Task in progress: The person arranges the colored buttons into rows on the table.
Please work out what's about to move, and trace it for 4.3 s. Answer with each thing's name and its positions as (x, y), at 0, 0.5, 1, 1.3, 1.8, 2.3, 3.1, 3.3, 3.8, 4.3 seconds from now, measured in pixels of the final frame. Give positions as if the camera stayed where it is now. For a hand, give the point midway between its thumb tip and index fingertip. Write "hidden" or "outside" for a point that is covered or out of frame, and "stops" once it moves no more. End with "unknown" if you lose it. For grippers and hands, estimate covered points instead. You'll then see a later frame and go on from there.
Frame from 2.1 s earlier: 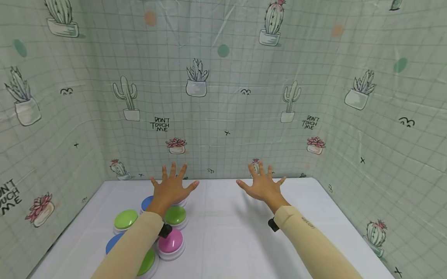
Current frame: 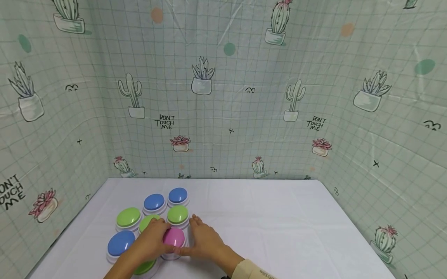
pink button with white base: (174, 241) (173, 242) (173, 242) (173, 242) (173, 241) (177, 241) (190, 236) (194, 234) (203, 228) (211, 219)
left hand: (178, 237) (174, 243) (174, 243) (174, 242) (174, 241) (178, 240) (190, 233) (193, 230) (201, 226) (209, 218)
right hand: (186, 232) (179, 242) (178, 239) (178, 239) (179, 238) (183, 238) (196, 233) (199, 231) (209, 226) (216, 216)

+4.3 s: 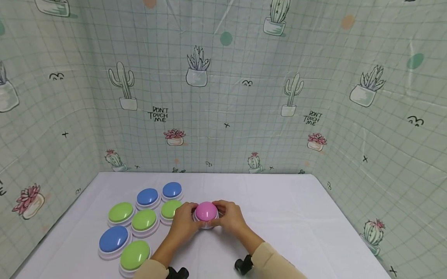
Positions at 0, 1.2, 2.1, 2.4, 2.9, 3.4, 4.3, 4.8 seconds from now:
pink button with white base: (206, 214) (216, 196) (214, 191) (214, 191) (214, 191) (214, 192) (213, 194) (214, 196)
left hand: (204, 213) (213, 195) (211, 191) (211, 190) (211, 191) (211, 191) (208, 198) (208, 213)
right hand: (211, 211) (221, 195) (220, 191) (220, 190) (220, 191) (220, 192) (221, 194) (223, 204)

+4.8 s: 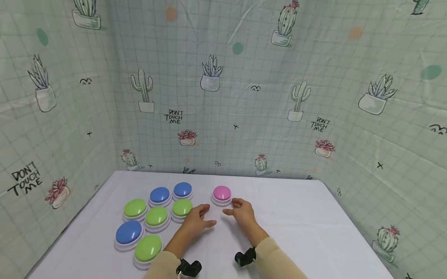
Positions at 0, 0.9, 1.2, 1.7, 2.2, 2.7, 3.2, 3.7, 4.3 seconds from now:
green button with white base: (149, 250) (149, 250) (149, 250) (149, 249) (149, 250) (150, 250) (153, 248) (163, 244) (177, 238)
left hand: (216, 211) (164, 224) (153, 231) (140, 248) (143, 250) (145, 251) (148, 249) (159, 245) (173, 237)
right hand: (230, 203) (182, 223) (171, 233) (161, 240) (157, 244) (157, 245) (161, 245) (169, 241) (184, 234)

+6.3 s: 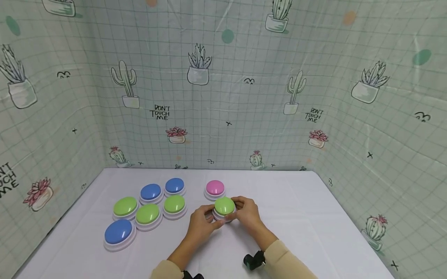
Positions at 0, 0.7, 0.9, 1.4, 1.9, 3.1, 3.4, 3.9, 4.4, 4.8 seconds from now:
green button with white base: (224, 208) (233, 203) (235, 202) (237, 198) (237, 195) (236, 191) stops
left hand: (222, 212) (231, 208) (233, 207) (235, 204) (235, 202) unknown
right hand: (229, 207) (238, 202) (239, 200) (242, 197) (243, 194) stops

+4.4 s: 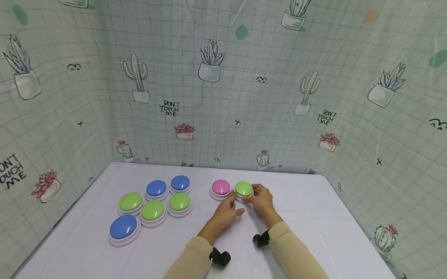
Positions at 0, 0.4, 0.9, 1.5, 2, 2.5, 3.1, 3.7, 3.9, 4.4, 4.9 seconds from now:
green button with white base: (180, 205) (180, 205) (180, 205) (180, 205) (180, 205) (179, 204) (184, 206) (188, 209) (188, 210) (190, 212) (200, 211)
left hand: (242, 199) (241, 199) (241, 198) (235, 207) (199, 202) (180, 199) (183, 205) (188, 208) (189, 209) (189, 210) (197, 211)
right hand: (249, 190) (250, 192) (249, 192) (252, 191) (230, 184) (194, 197) (192, 204) (196, 207) (197, 208) (199, 210) (207, 210)

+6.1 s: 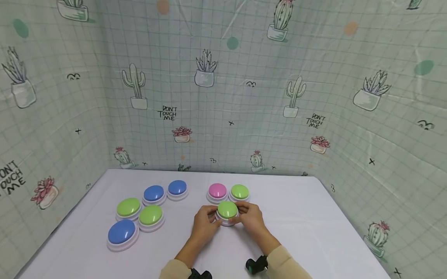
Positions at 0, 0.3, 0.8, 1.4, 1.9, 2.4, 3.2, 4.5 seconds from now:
green button with white base: (227, 212) (234, 212) (246, 212) (258, 209) (261, 203) (262, 198) (262, 195) (261, 193)
left hand: (222, 213) (229, 213) (240, 214) (253, 211) (257, 207) (260, 204) stops
right hand: (233, 210) (240, 210) (251, 211) (264, 208) (267, 203) (268, 198) (267, 196) (268, 194)

